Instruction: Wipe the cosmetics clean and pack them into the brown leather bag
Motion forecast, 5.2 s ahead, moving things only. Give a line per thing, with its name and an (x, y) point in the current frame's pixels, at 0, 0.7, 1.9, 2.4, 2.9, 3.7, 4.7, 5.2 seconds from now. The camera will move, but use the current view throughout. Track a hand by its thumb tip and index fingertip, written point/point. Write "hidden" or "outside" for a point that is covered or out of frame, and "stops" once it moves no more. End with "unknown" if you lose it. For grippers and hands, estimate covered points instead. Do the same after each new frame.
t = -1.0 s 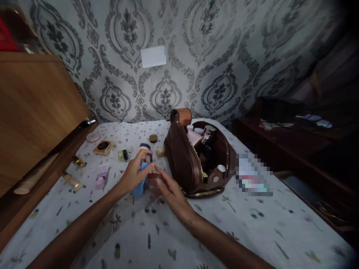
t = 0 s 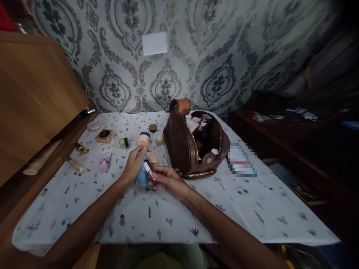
blue cloth: (143, 175) (141, 174) (154, 170) (148, 171) (142, 173) (157, 176) (180, 155) (179, 156)
red lip gloss tube: (150, 172) (150, 174) (156, 168) (156, 172) (148, 177) (162, 177) (200, 108) hidden
left hand: (147, 146)/(150, 152) (143, 148)/(146, 150) (160, 170)/(158, 155) unknown
right hand: (152, 175)/(149, 175) (150, 178)/(145, 168) (160, 172)/(161, 157) (167, 172)/(165, 161) (164, 172)/(158, 166) (174, 174)/(177, 175) (213, 103)/(214, 101) (185, 116)/(182, 115)

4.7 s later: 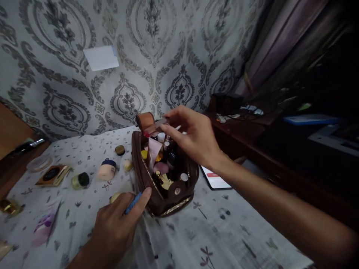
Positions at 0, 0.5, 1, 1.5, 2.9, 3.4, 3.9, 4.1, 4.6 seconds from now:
blue cloth: (133, 203) (134, 202) (134, 203) (136, 207) outside (78, 221) (86, 220) (88, 202) (76, 229)
beige foundation tube with metallic cap: (4, 250) (4, 250) (4, 250) (4, 250) hidden (98, 214) (109, 221) (104, 229) (102, 220)
left hand: (132, 208)/(148, 189) (127, 205)/(148, 189) (129, 206)/(148, 189) (133, 215)/(153, 195) outside (90, 217)/(89, 189) (94, 208)/(100, 199) (98, 197)/(99, 190) (77, 192)/(87, 195)
right hand: (159, 126)/(162, 122) (146, 136)/(143, 134) (146, 137)/(143, 140) (139, 127)/(141, 133) outside/(83, 267) (80, 250)/(87, 219) (89, 237)/(98, 222) (85, 247)/(98, 239) (92, 231)/(94, 230)

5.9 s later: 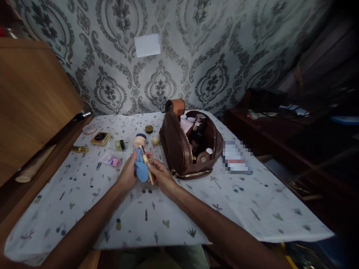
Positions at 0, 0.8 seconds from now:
blue cloth: (141, 169) (135, 177)
beige foundation tube with metallic cap: (148, 166) (143, 173)
left hand: (137, 148)/(147, 152) (146, 159)/(148, 169)
right hand: (146, 162)/(147, 167) (147, 162)/(149, 159)

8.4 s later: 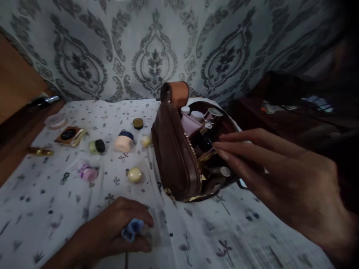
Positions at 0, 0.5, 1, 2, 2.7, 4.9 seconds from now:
blue cloth: (132, 229) (113, 195) (111, 193) (107, 190) hidden hidden
pink and purple squeeze tube: (85, 170) (85, 170) (85, 170) (119, 183) (102, 190) (93, 187)
shiny gold bottle: (40, 152) (40, 152) (40, 152) (40, 152) (40, 156) (131, 188)
left hand: (146, 247)/(150, 226) (125, 191)/(130, 179) unknown
right hand: (222, 153)/(211, 147) (127, 242)/(133, 224) (136, 191)/(133, 170) (129, 197)/(123, 184) (128, 202)/(121, 197) (125, 213)/(125, 191)

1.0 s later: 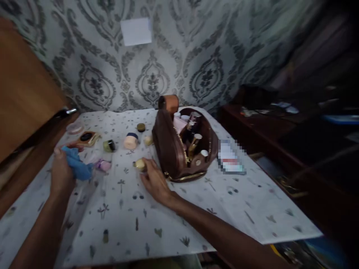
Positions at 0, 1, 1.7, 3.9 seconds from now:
pink and purple squeeze tube: (101, 165) (128, 172) (115, 176) (107, 175)
shiny gold bottle: (62, 153) (62, 153) (62, 154) (138, 174)
right hand: (141, 176)/(139, 160) (137, 180)/(132, 170) (136, 184)/(130, 180) (137, 179)/(135, 171)

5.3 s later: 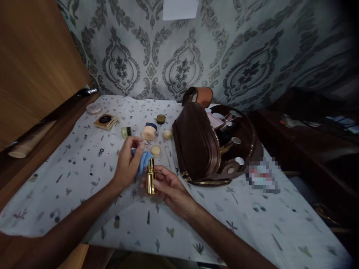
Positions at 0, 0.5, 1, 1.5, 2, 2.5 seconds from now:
blue cloth: (144, 161) (162, 161) (159, 171) (148, 169) (145, 176) (150, 178)
shiny gold bottle: (151, 176) (166, 163) (170, 176) (159, 178) (156, 179) (161, 171)
left hand: (144, 146)/(144, 146) (159, 163)/(168, 158) (159, 168)/(167, 162) (155, 154)/(152, 149) (155, 155)/(153, 160) (160, 165)/(160, 166)
right hand: (154, 181)/(150, 170) (168, 167)/(165, 158) (172, 175)/(161, 166) (158, 186)/(152, 174) (160, 181)/(154, 170) (161, 175)/(162, 154)

